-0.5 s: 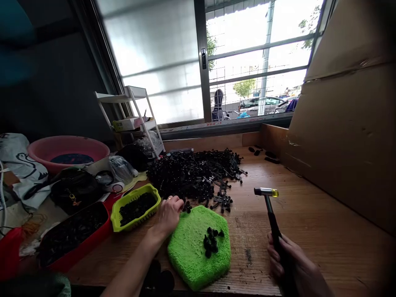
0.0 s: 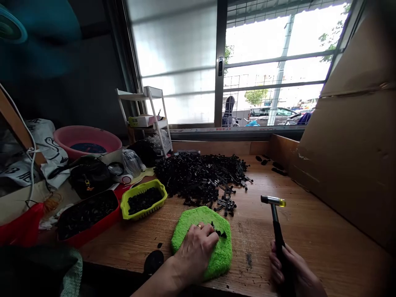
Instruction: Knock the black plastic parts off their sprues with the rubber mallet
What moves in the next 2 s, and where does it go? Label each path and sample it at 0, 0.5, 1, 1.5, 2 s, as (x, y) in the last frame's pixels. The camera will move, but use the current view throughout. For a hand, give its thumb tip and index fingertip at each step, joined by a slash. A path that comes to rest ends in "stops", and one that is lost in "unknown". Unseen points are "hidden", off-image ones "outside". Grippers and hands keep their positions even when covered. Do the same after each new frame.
small black plastic part: (189, 220) (183, 246) (179, 249) (188, 254) (195, 256)
left hand: (215, 244)/(217, 249) (192, 256)/(190, 218) (186, 245)/(190, 246) (193, 255)/(196, 250) (194, 241)/(195, 240)

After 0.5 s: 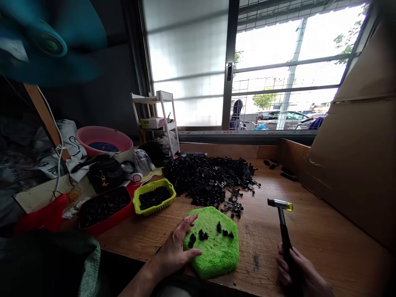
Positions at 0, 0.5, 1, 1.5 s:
small black plastic part: (192, 241) (188, 244) (197, 249) (203, 252)
left hand: (201, 251)/(199, 216) (195, 240)/(198, 242) (201, 250)/(204, 246) (202, 238)/(202, 237)

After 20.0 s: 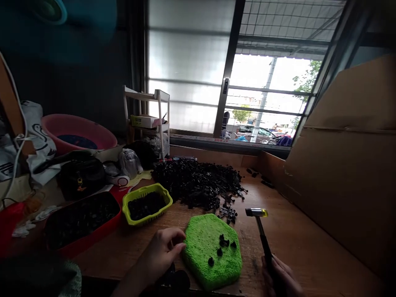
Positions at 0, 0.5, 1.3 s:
rubber mallet with yellow tip: (264, 240) (267, 241) (274, 239)
black plastic parts on sprue: (223, 241) (228, 233) (230, 239)
left hand: (186, 242)/(188, 244) (231, 244)/(233, 245) (229, 240)/(231, 241)
right hand: (272, 257)/(267, 268) (274, 257)/(266, 258) (280, 252)/(273, 259)

